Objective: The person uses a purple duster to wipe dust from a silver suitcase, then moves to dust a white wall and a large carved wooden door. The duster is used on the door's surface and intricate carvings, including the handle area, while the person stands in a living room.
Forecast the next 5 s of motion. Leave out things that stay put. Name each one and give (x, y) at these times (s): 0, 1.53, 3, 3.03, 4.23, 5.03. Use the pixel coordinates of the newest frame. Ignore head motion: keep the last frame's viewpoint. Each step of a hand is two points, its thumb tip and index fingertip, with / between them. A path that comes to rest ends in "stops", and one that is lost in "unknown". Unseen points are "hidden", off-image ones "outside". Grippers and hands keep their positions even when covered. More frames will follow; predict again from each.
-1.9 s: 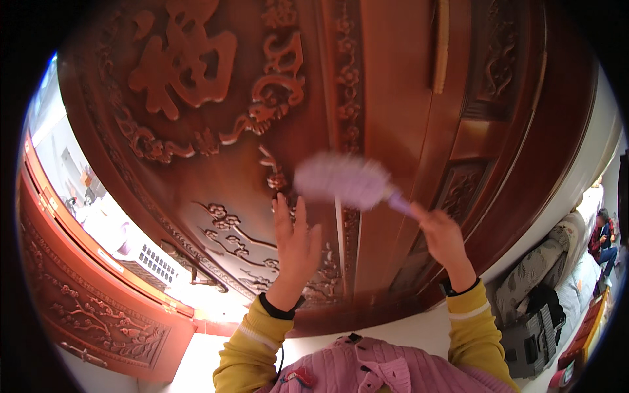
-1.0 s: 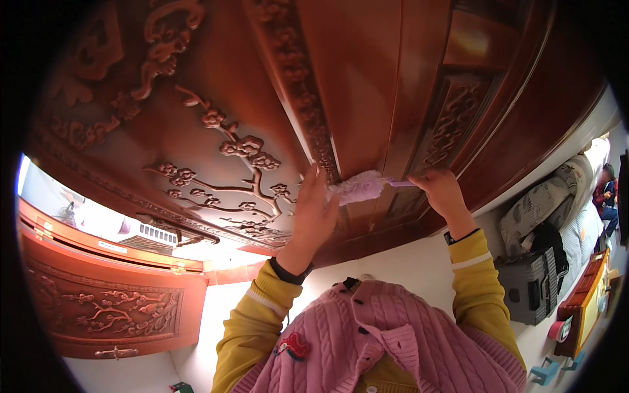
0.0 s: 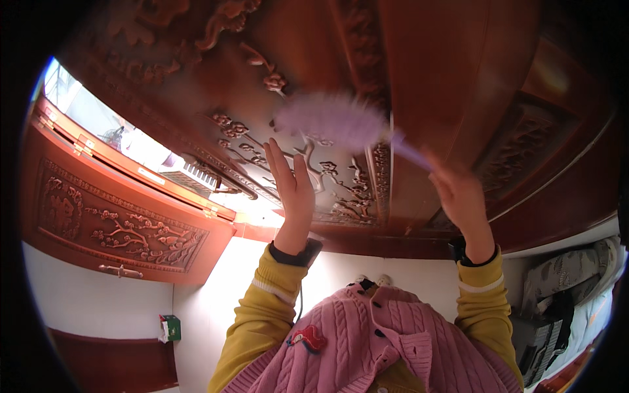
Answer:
purple fluffy duster: (346, 122) hidden (217, 109) (222, 125) (271, 86) (197, 67)
left hand: (298, 157)/(272, 138) (158, 102)/(141, 93) (200, 142)/(187, 124) (200, 139)/(187, 121) (239, 138)/(215, 119) (201, 164)/(185, 160)
right hand: (434, 178)/(427, 151) outside (286, 169)/(275, 138) (281, 178)/(267, 148) (323, 180)/(318, 151) (246, 135)/(238, 110)

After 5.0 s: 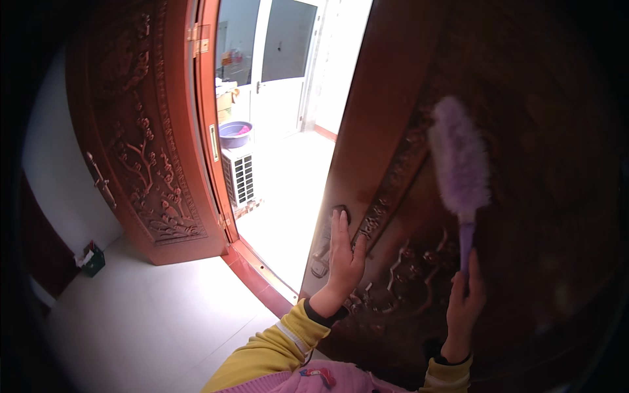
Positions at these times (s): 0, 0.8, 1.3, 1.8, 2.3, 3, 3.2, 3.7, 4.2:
purple fluffy duster: (463, 177) (373, 278) (406, 272) (537, 245) (554, 268) (519, 300) (517, 294) (472, 273) (453, 258)
left hand: (361, 238)/(342, 213) (336, 238)/(326, 223) (376, 227)/(367, 203) (422, 244)/(423, 215) (438, 251)/(440, 219) (470, 298)/(483, 270) (467, 302)/(479, 274) (436, 269)/(434, 238) (391, 271)/(375, 248)
right hand: (458, 275)/(468, 253) (404, 326)/(398, 303) (418, 323)/(415, 298) (485, 317)/(505, 302) (496, 325)/(514, 314) (479, 348)/(493, 341) (478, 347)/(494, 337) (470, 338)/(483, 324) (451, 329)/(465, 311)

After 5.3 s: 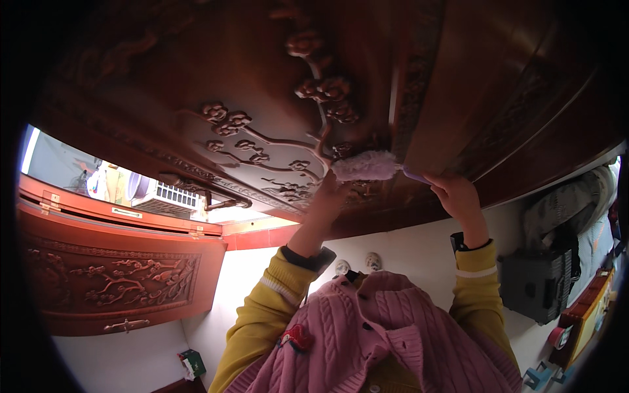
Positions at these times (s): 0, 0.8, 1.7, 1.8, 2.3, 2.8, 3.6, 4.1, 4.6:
purple fluffy duster: (374, 166) (327, 168) (297, 200) (319, 204) (316, 198) (376, 193) (357, 198) (304, 221) (193, 223)
left hand: (348, 183)/(342, 171) (321, 182)/(305, 170) (297, 198)/(297, 195) (304, 203)/(307, 199) (283, 216)/(279, 213) (331, 219)/(332, 217) (283, 217)/(286, 217) (251, 224)/(256, 221) (208, 245)/(227, 249)
right hand: (437, 185)/(430, 169) (394, 186)/(385, 171) (332, 213)/(324, 200) (347, 216)/(344, 206) (359, 218)/(354, 205) (408, 206)/(405, 199) (378, 202)/(378, 197) (348, 235)/(346, 229) (233, 254)/(228, 243)

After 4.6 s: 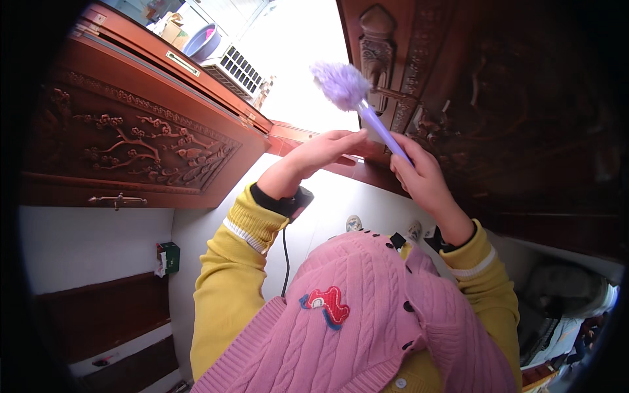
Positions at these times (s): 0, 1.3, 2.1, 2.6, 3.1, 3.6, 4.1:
purple fluffy duster: (350, 93) (182, 74) (167, 74) (148, 105) (177, 96) (305, 38) (496, 89)
left hand: (365, 131)/(372, 148) (169, 56)/(180, 54) (116, 68)/(129, 68) (187, 109)/(198, 120) (211, 120)/(220, 133) (391, 170)/(384, 176) (518, 248)/(515, 261)
right hand: (395, 159)/(387, 142) (198, 232)/(206, 241) (200, 187)/(202, 199) (388, 167)/(389, 170) (425, 258)/(421, 263) (532, 176)/(513, 184) unknown

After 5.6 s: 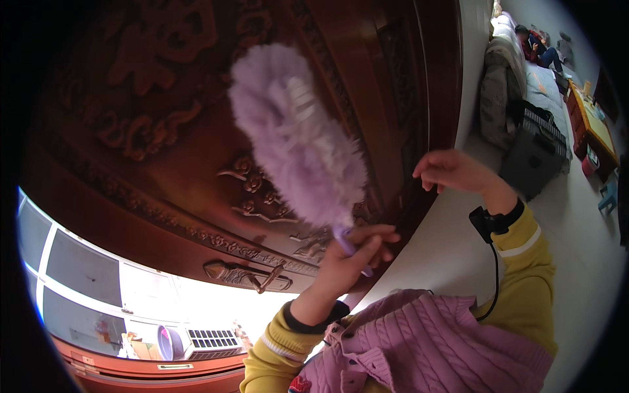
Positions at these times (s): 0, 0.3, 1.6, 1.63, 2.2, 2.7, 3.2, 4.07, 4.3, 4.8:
purple fluffy duster: (307, 157) (241, 226) (201, 367) (202, 368) (214, 374) (203, 356) (196, 345) (160, 282) (145, 222) (149, 9)
left hand: (377, 241)/(390, 231) (311, 272)/(321, 261) (259, 355)/(258, 345) (261, 357)/(259, 347) (268, 368)/(266, 360) (259, 352)/(257, 343) (250, 341)/(249, 333) (229, 294)/(231, 281) (222, 235)/(232, 218) (149, 195)/(148, 178)
right hand: (423, 193)/(419, 194) (442, 272)/(443, 274) (476, 275)/(478, 274) (473, 275)/(475, 274) (479, 224)/(479, 224) (487, 242)/(485, 243) (470, 256)/(469, 262) (421, 232)/(421, 236) (317, 235)/(303, 223) (236, 60)/(226, 34)

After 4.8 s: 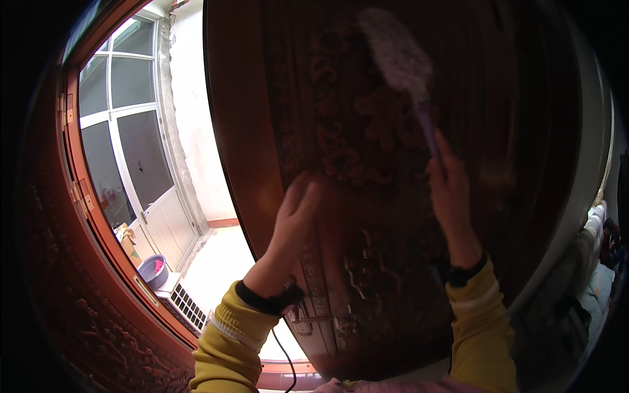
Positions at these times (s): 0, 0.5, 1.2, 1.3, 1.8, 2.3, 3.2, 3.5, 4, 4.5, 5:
purple fluffy duster: (406, 67) (288, 99) (307, 270) (313, 262) (357, 307) (377, 326) (333, 336) (326, 336) (322, 338) (327, 339) (305, 333)
left hand: (310, 187)/(308, 175) (253, 202)/(244, 191) (267, 284)/(268, 280) (272, 289)/(275, 285) (298, 304)/(306, 306) (342, 322)/(342, 322) (304, 339)/(304, 340) (303, 333)/(300, 330) (298, 325)/(296, 320) (302, 320)/(307, 314) (278, 327)/(281, 330)
right hand: (436, 160)/(439, 135) (365, 162)/(355, 141) (374, 284)/(358, 271) (375, 291)/(360, 280) (400, 307)/(391, 296) (415, 324)/(412, 321) (371, 333)/(369, 331) (368, 336)/(365, 333) (363, 345)/(362, 343) (365, 356)/(364, 352) (342, 356)/(340, 352)

